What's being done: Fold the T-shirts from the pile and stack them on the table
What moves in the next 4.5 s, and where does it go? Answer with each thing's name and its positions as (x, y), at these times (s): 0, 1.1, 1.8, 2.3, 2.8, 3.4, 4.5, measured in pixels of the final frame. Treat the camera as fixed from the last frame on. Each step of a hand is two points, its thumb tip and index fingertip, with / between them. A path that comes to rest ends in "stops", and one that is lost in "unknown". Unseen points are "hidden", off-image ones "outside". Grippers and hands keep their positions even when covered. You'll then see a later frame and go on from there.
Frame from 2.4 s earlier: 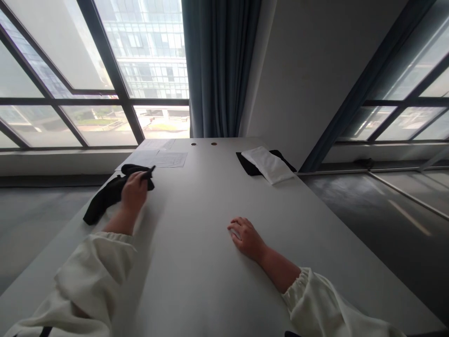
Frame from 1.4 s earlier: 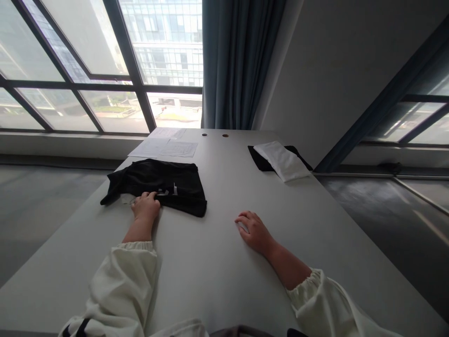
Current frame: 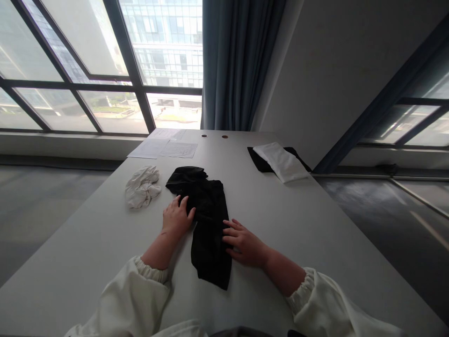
black Nike T-shirt: (206, 220) (205, 222) (204, 220) (231, 234) (227, 233) (216, 228) (212, 234)
left hand: (192, 209)/(185, 197) (154, 188)/(150, 182) (165, 192)/(163, 191) (181, 184)/(182, 182) (204, 206)/(200, 208) (196, 188)/(191, 189) (166, 252)/(168, 248)
right hand: (228, 249)/(220, 245) (231, 229)/(223, 226) (233, 194)/(235, 195) (293, 238)/(294, 245) (276, 235)/(270, 225) (259, 247)/(257, 248) (272, 241)/(276, 249)

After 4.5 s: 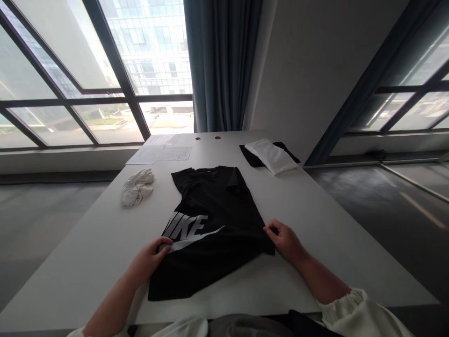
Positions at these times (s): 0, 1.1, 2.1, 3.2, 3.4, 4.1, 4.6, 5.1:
black Nike T-shirt: (210, 227) (212, 228) (215, 239) (215, 239) (211, 237) (222, 233) (220, 231) (219, 230)
left hand: (169, 246)/(171, 244) (195, 206)/(193, 196) (189, 222)/(186, 210) (191, 183)/(189, 177) (174, 184)/(172, 183) (193, 182)/(185, 178) (192, 182)/(186, 176) (178, 184)/(174, 179)
right hand: (265, 227)/(270, 234) (240, 207)/(239, 196) (268, 195)/(272, 192) (252, 186)/(257, 180) (255, 185)/(260, 179) (276, 182)/(277, 183) (259, 185)/(261, 179) (262, 184)/(264, 178)

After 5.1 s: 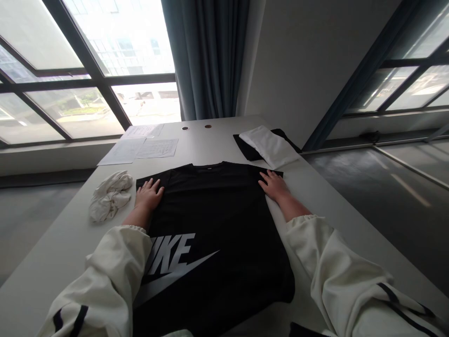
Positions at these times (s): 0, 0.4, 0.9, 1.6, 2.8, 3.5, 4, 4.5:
left hand: (162, 188)/(158, 180) (144, 212)/(143, 202) (143, 307)/(147, 270) (134, 327)/(141, 305) (175, 257)/(176, 237) (177, 192)/(171, 183) (162, 194)/(155, 186) (149, 197)/(145, 192)
right hand: (260, 181)/(261, 173) (268, 196)/(267, 191) (274, 273)/(264, 252) (290, 304)/(278, 283) (256, 241)/(255, 227) (236, 185)/(239, 175) (250, 182)/(250, 175) (261, 185)/(261, 178)

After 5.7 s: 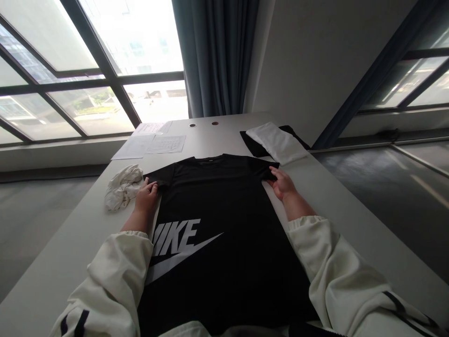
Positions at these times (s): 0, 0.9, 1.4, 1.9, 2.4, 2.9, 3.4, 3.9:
left hand: (156, 186)/(158, 183) (156, 190)/(156, 186) (157, 191)/(158, 184) (154, 186)/(152, 182) (161, 176)/(160, 169) (188, 187)/(190, 173) (188, 170)/(181, 166) (190, 172)/(188, 165)
right hand: (272, 171)/(270, 166) (251, 173)/(250, 171) (241, 183)/(237, 176) (239, 187)/(235, 176) (248, 178)/(247, 170) (249, 178)/(247, 171) (249, 178)/(247, 171) (237, 169)/(242, 160)

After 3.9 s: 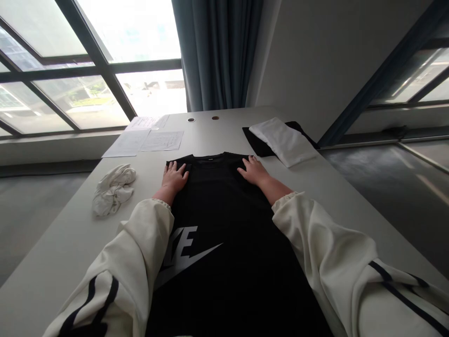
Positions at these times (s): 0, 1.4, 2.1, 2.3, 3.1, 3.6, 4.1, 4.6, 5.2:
left hand: (188, 172)/(185, 164) (193, 173)/(187, 164) (194, 172)/(188, 163) (193, 170)/(187, 162) (194, 213)/(196, 196) (176, 274)/(178, 250) (157, 283)/(153, 259) (137, 273)/(139, 252) (137, 272)/(139, 252)
right hand: (239, 169)/(245, 159) (234, 166)/(238, 157) (233, 165)/(237, 157) (233, 164)/(237, 156) (249, 209)/(242, 196) (261, 262)/(249, 241) (277, 266)/(271, 239) (288, 260)/(279, 237) (295, 249)/(285, 232)

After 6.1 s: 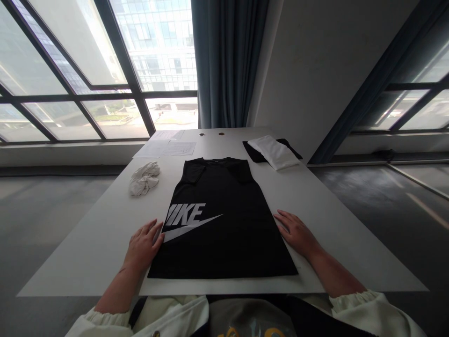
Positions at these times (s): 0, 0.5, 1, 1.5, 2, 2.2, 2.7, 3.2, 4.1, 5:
black Nike T-shirt: (220, 213) (220, 213) (220, 213) (221, 216) (225, 220) (227, 220) (227, 220) (231, 220) (226, 217) (224, 216)
left hand: (160, 233)/(161, 223) (160, 235)/(163, 225) (165, 235)/(168, 225) (165, 230)/(171, 221) (164, 244)/(171, 230) (161, 249)/(172, 231) (166, 251)/(180, 226) (194, 258)/(211, 235) (205, 236)/(206, 218) (267, 251)/(273, 250)
right hand: (279, 225)/(273, 216) (279, 225)/(273, 216) (278, 223)/(274, 216) (205, 181)/(203, 182) (180, 175)/(183, 172) (185, 173)/(187, 171) (192, 160)/(194, 162) (213, 163)/(213, 163) (204, 171)/(206, 165) (242, 166)/(241, 163)

